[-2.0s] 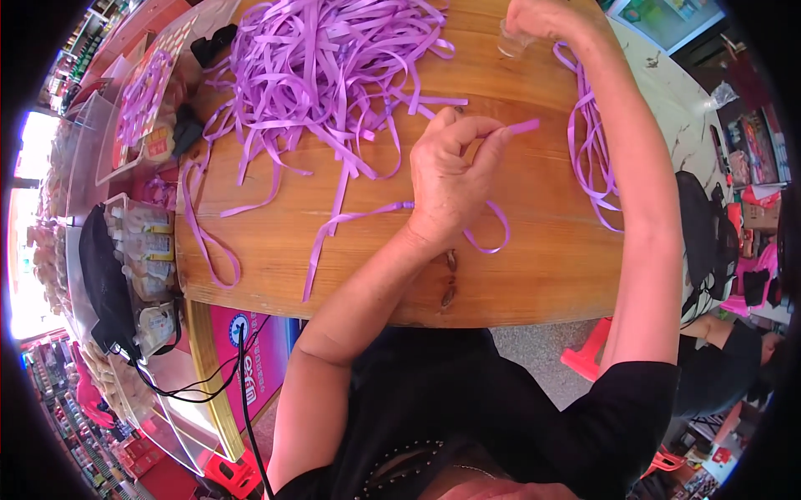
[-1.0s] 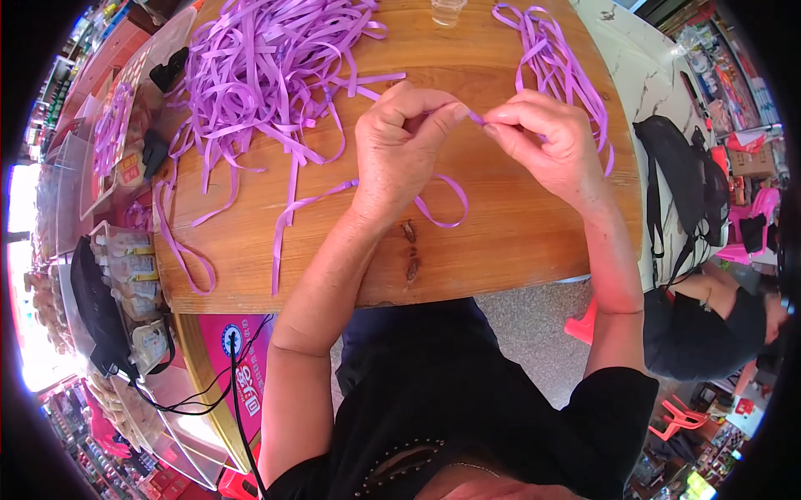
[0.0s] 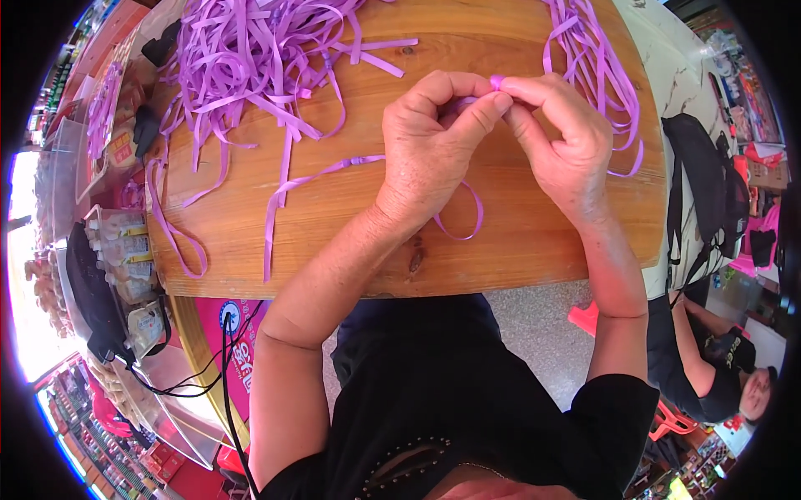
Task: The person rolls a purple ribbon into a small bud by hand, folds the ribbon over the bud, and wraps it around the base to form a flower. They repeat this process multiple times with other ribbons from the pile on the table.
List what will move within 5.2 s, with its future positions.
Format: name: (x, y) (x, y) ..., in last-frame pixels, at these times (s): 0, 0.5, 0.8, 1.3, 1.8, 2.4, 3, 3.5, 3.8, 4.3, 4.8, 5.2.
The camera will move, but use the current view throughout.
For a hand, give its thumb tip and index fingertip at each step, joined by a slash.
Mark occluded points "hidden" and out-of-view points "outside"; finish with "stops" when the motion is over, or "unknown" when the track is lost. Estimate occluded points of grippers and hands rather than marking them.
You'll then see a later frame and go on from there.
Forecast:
purple ribbon with plastic clasp: (479, 212) (481, 223) (480, 232) (469, 230) (483, 228) (492, 223) (489, 223) (480, 223) (481, 224) (466, 221) (493, 105) (461, 108)
left hand: (499, 99)/(495, 90) (494, 103)/(494, 104) (490, 104)/(487, 106) (488, 94)/(490, 94) (505, 102)/(504, 97) (492, 99)/(501, 97) (496, 106)/(508, 103) (504, 111)/(504, 100) (498, 105)/(499, 101) (505, 109)/(501, 103) (534, 109)/(524, 100) (122, 85)/(132, 61)
right hand: (509, 103)/(503, 82) (515, 114)/(501, 83) (517, 106)/(501, 89) (522, 101)/(521, 69) (517, 109)/(521, 104) (522, 105)/(526, 88) (528, 119)/(531, 108) (539, 106)/(537, 97) (536, 109)/(532, 70) (538, 111)/(534, 94) (468, 229)/(444, 165) (570, 152)/(557, 118)

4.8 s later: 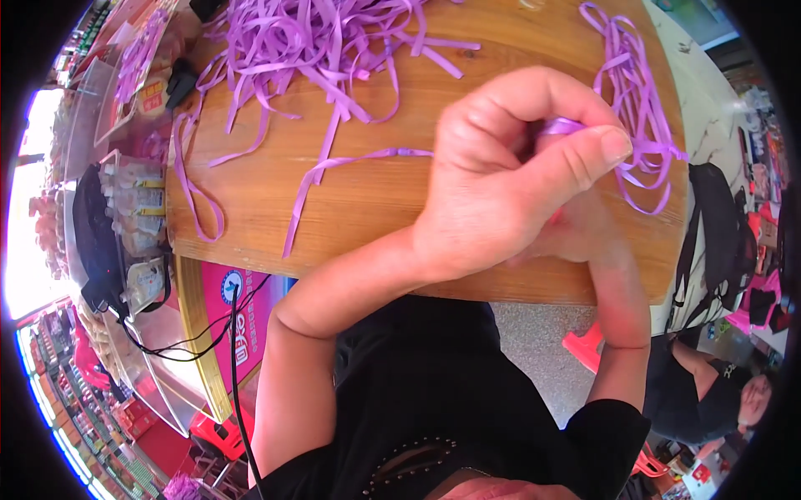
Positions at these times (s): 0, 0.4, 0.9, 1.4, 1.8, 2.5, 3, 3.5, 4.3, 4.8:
purple ribbon with plastic clasp: (561, 127) (539, 125) (577, 170) (525, 132) (584, 154) (581, 157) (521, 138) (564, 148) (543, 140) (540, 151)
left hand: (606, 142)/(599, 132) (191, 13)/outside (555, 142)/(554, 90) (449, 104)/(460, 77) (575, 159)/(574, 136) (571, 157)/(574, 150) (559, 139)/(555, 141) (551, 154)/(552, 143) (563, 152)/(566, 138) (571, 158)/(573, 147)
right hand: (507, 239)/(496, 173) (612, 184)/(604, 150) (569, 174)/(570, 139) (579, 159)/(574, 138) (584, 161)/(591, 137) (586, 159)/(592, 142) (576, 164)/(581, 139) (586, 160)/(587, 146) (578, 160)/(574, 134) (581, 165)/(590, 137)

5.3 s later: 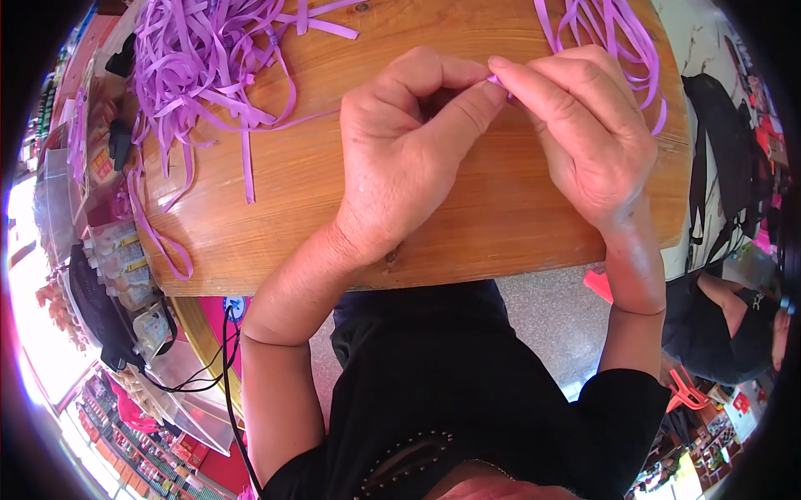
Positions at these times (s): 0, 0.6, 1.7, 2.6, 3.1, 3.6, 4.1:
purple ribbon with plastic clasp: (496, 82) (449, 177) (452, 184) (455, 190) (441, 100) (477, 40) (520, 106)
left hand: (492, 91)/(492, 87) (495, 89)/(488, 78) (479, 71)/(490, 66) (500, 96)/(501, 82) (487, 98)/(492, 86) (479, 70)/(474, 51) (498, 111)/(493, 102)
right hand: (535, 102)/(510, 66) (529, 101)/(524, 67) (529, 95)/(530, 74) (534, 105)/(531, 37) (561, 93)/(554, 69) (723, 70)/(714, 38) (546, 139)/(560, 37)

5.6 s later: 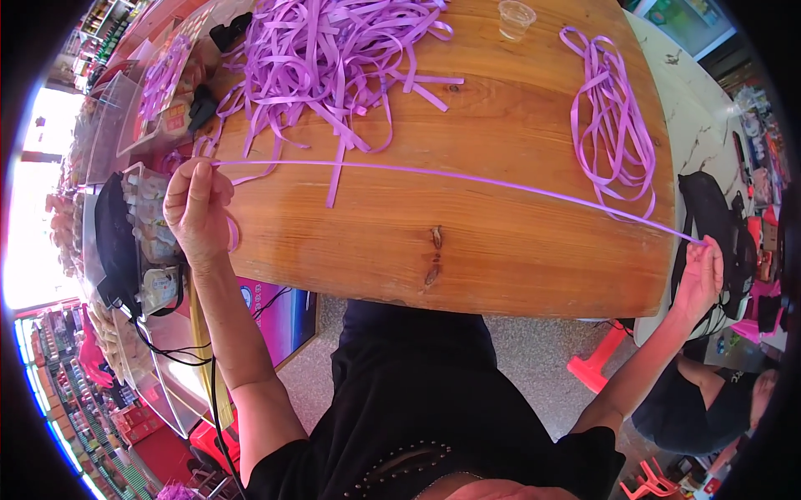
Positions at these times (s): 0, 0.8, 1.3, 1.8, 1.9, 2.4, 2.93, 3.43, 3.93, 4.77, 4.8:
purple ribbon with plastic clasp: (463, 176) (518, 207) (523, 202) (531, 204) (507, 166) (508, 185) (507, 181) (533, 200) (527, 198) stops
left hand: (199, 165)/(212, 160) (344, 106)/(380, 109) (487, 176)/(494, 169) (504, 193)/(500, 165) (512, 196)/(511, 159) (522, 204)/(524, 182) (513, 197)/(515, 176) (515, 198)/(514, 190) (522, 219)/(515, 202) (518, 206)/(522, 212) (516, 203)/(521, 208)
right hand: (710, 252)/(708, 235) (701, 225)/(714, 187) (559, 185)/(555, 152) (549, 188)/(547, 153) (543, 189)/(545, 146) (534, 197)/(547, 141) (528, 202)/(535, 158) (545, 187)/(555, 166) (534, 208)/(541, 181) (532, 209)/(535, 190) (533, 207)/(536, 188)

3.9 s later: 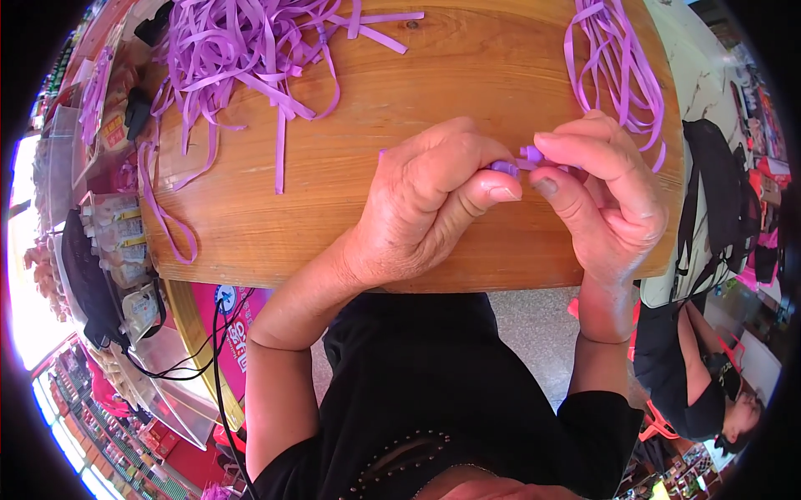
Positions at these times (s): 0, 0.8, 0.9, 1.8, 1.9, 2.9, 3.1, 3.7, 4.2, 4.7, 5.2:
purple ribbon with plastic clasp: (526, 164) (521, 165) (519, 164) (527, 163) (528, 164) (538, 165) (514, 165) (518, 180) (473, 182) (549, 213) (532, 190)
left hand: (520, 194)/(508, 168) (513, 175)/(517, 178) (510, 170)/(516, 173) (490, 172)/(496, 148) (491, 172)/(496, 148) (503, 173)/(515, 155) (498, 155)/(512, 118) (460, 106)/(458, 71) (376, 103)/(384, 71) (454, 119)/(466, 101) (507, 164)/(517, 144)
right hand: (534, 175)/(545, 140) (530, 174)/(535, 152) (532, 171)/(536, 150) (543, 168)/(554, 133) (544, 167)/(555, 135) (550, 150)/(544, 127) (563, 133)/(539, 122) (550, 199)/(561, 169) (545, 194)/(527, 159) (653, 189)/(674, 126) (568, 168)/(598, 134)

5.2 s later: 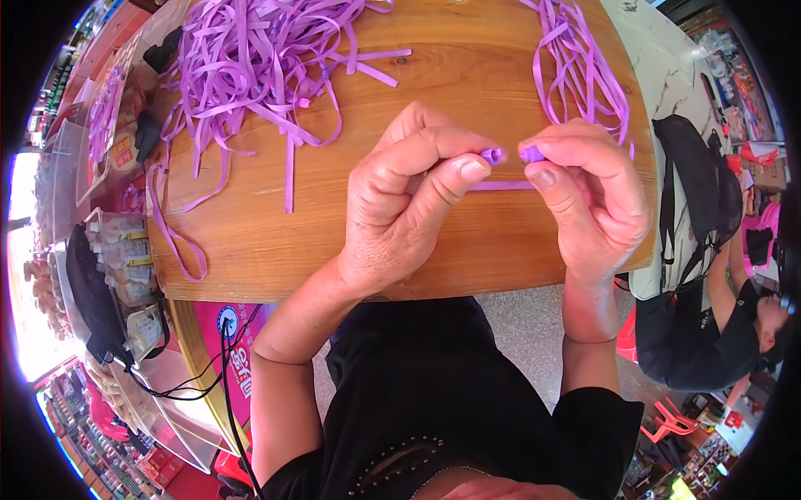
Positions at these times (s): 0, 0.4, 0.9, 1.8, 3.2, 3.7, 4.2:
purple ribbon with plastic clasp: (503, 185) (496, 179) (498, 171) (499, 185) (494, 185) (491, 173) (491, 175)
left hand: (481, 167)/(489, 152) (484, 165)/(490, 159) (486, 175)/(492, 168) (491, 200)/(490, 190) (496, 208)/(488, 176) (505, 227)/(491, 208) (503, 233)/(487, 237)
right hand: (531, 164)/(548, 133) (512, 174)/(522, 144) (504, 173)/(512, 153) (505, 196)/(514, 171) (503, 191)/(506, 170) (499, 217)/(507, 193) (497, 235)/(510, 207)

